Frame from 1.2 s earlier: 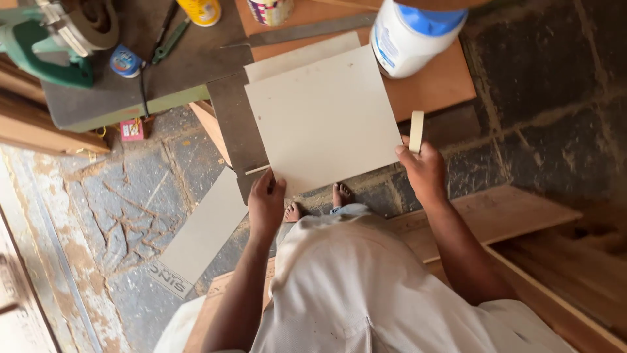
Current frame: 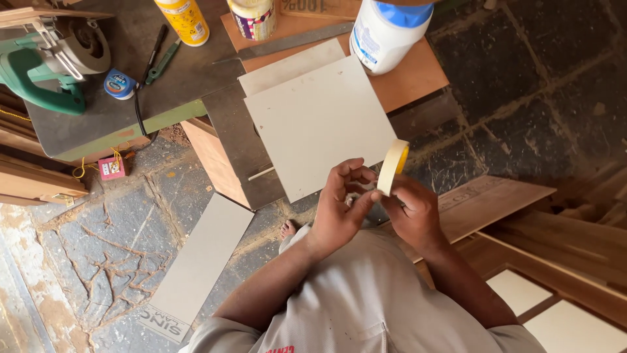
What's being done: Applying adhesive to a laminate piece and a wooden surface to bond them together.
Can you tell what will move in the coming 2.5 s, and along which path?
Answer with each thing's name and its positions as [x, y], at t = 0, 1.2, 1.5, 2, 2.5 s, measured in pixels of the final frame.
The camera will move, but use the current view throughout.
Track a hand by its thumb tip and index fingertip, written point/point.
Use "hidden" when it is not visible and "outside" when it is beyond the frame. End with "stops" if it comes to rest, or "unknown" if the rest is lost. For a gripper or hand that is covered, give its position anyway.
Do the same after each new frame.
masking tape roll: [393, 167] [404, 145] [413, 146] [419, 154] [420, 162]
left hand: [375, 195]/[359, 162] [389, 168]/[389, 140] [394, 172]/[397, 148] [399, 177]/[407, 152] [399, 177]/[399, 152]
right hand: [379, 191]/[381, 185] [390, 178]/[399, 167] [396, 178]/[406, 169] [400, 185]/[410, 177] [399, 192]/[414, 183]

